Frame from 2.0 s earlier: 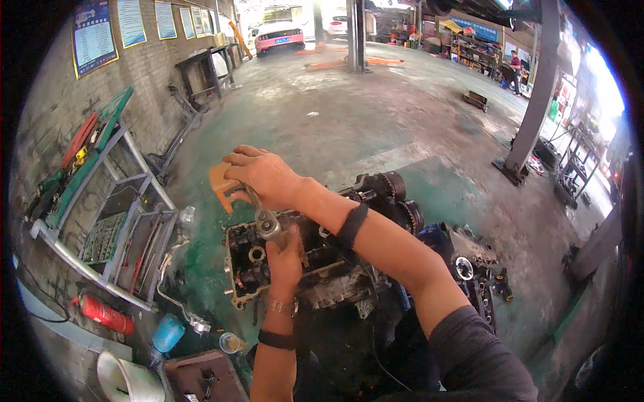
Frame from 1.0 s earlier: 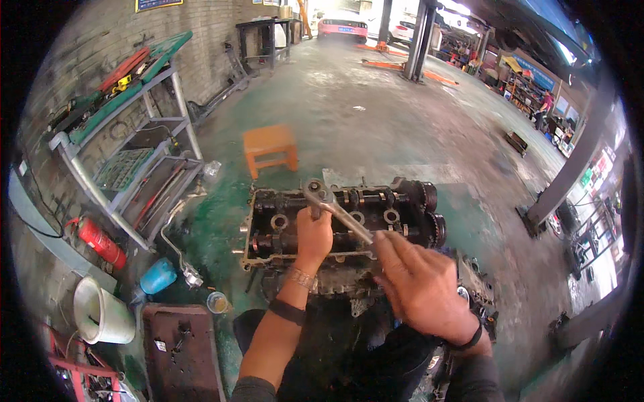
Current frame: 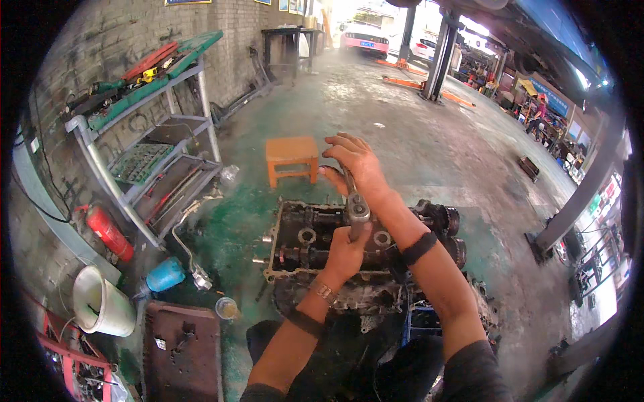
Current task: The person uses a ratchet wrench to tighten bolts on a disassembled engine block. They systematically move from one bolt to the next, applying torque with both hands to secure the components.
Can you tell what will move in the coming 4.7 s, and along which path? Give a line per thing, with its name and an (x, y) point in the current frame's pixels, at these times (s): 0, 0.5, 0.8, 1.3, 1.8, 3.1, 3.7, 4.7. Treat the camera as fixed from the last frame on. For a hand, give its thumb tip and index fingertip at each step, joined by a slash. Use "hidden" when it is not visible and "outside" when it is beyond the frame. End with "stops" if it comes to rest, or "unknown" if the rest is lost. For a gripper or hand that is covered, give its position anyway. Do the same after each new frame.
chrome ratchet wrench with black grip and socket extension: (352, 190) (396, 211) (382, 255) (395, 241) (368, 188) (386, 235) (353, 186) (394, 220)
right hand: (324, 171)/(329, 156) (412, 225)/(423, 205) (400, 319)/(397, 286) (431, 289)/(424, 250) (358, 169)/(357, 148) (427, 277)/(428, 244) (335, 169)/(335, 154) (419, 246)/(429, 218)

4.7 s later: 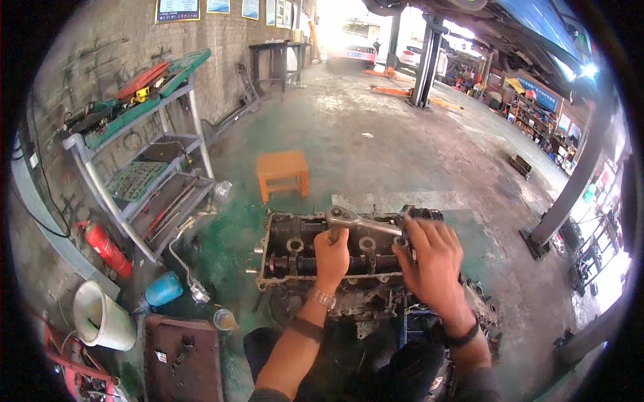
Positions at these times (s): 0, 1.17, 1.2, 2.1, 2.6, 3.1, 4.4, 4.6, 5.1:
chrome ratchet wrench with black grip and socket extension: (374, 225) (334, 197) (332, 197) (361, 255) (372, 241) (361, 199) (356, 258) (365, 250) (367, 205)
left hand: (344, 222)/(339, 248) (352, 226)/(343, 250) (351, 226)/(342, 251) (343, 231)/(343, 244) (346, 227)/(348, 237) (358, 221)/(350, 245) (343, 230)/(343, 242) (345, 234)/(341, 245) (357, 226)/(349, 248)
right hand: (399, 248)/(406, 220) (311, 184)/(308, 169) (310, 185)/(308, 170) (391, 312)/(382, 280) (409, 283)/(398, 246) (355, 183)/(351, 163) (371, 329)/(367, 296) (396, 310)/(390, 273) (376, 191)/(365, 170)

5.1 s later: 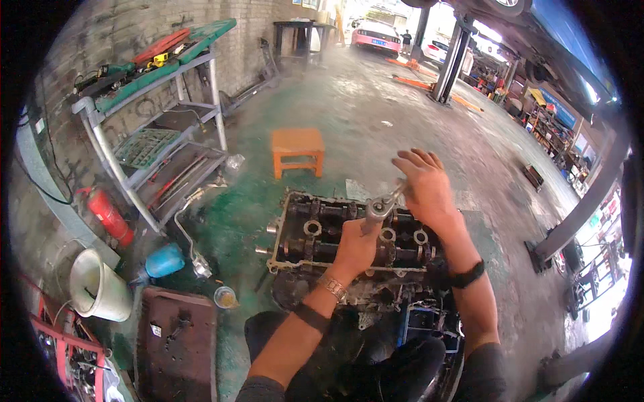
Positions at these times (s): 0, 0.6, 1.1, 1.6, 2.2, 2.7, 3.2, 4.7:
chrome ratchet wrench with black grip and socket extension: (394, 195) (367, 187) (403, 233) (404, 233) (360, 189) (389, 193) (388, 239) (384, 190)
left hand: (382, 216)/(370, 237) (372, 214)/(362, 236) (373, 219)/(361, 239) (376, 218)/(365, 238) (378, 221)/(367, 238) (372, 217)/(360, 240) (368, 220)/(359, 233) (376, 212)/(365, 235)
right hand: (405, 182)/(396, 158) (359, 169)/(364, 152) (418, 279)/(433, 243) (433, 272)/(434, 237) (327, 165)/(330, 150) (398, 188)/(405, 177) (404, 307)/(414, 272) (383, 171)/(393, 168)

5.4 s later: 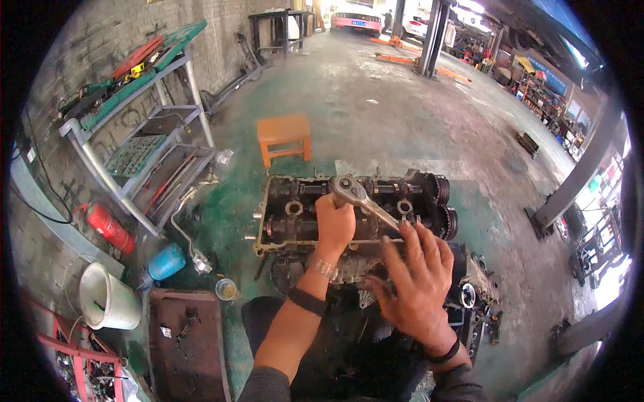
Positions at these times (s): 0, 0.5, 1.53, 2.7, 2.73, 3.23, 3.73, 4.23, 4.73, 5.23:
chrome ratchet wrench with black grip and socket extension: (378, 211) (377, 175) (373, 169) (363, 163) (359, 160) (341, 162) (372, 212) (367, 221) (379, 176) (338, 152)
right hand: (376, 277)/(387, 239) (379, 168)/(385, 137) (387, 166)/(392, 149) (377, 150)/(375, 133) (365, 145)/(364, 128) (337, 141)/(343, 129) (392, 267)/(396, 231) (395, 288)/(385, 250) (410, 175)/(399, 153) (321, 138)/(327, 126)

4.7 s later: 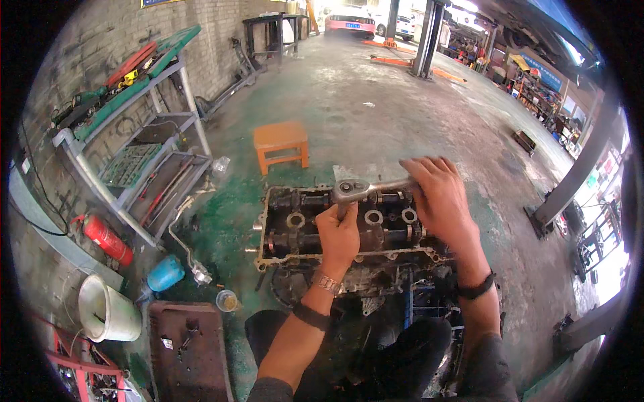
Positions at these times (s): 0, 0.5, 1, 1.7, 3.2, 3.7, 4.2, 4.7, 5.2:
chrome ratchet wrench with black grip and socket extension: (383, 186) (341, 161) (388, 190) (391, 201) (390, 214) (387, 223) (383, 178) (342, 162) (381, 198)
left hand: (353, 196)/(349, 223) (350, 194)/(340, 223) (355, 195)/(345, 225) (355, 199)/(351, 221) (358, 203)/(351, 227) (359, 204)/(355, 211) (368, 195)/(360, 215) (348, 185)/(345, 214) (347, 190)/(347, 209)
right hand: (416, 185)/(405, 162) (322, 147)/(328, 135) (407, 198)/(414, 177) (418, 211)/(423, 180) (419, 260)/(436, 227) (416, 286)/(425, 249) (390, 168)/(388, 155) (327, 143)/(336, 140) (404, 235)/(416, 198)

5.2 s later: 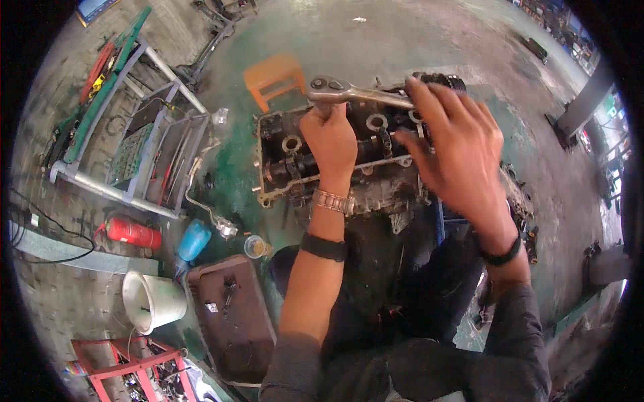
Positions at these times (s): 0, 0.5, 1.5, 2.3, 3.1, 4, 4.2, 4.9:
chrome ratchet wrench with black grip and socket extension: (374, 96) (367, 105) (315, 62) (379, 117) (316, 81) (309, 82) (315, 82) (379, 101)
left hand: (336, 97)/(342, 119) (335, 92)/(335, 110) (330, 89)/(327, 124) (342, 109)/(342, 129) (332, 104)/(336, 124) (332, 107)/(335, 128) (331, 108)/(338, 131) (343, 114)/(347, 132)
right hand: (409, 135)/(413, 87) (424, 138)/(409, 93) (314, 44)/(323, 31) (445, 164)/(457, 117) (315, 60)/(316, 47) (295, 66)/(296, 59) (309, 55)/(313, 52) (411, 105)/(423, 82)

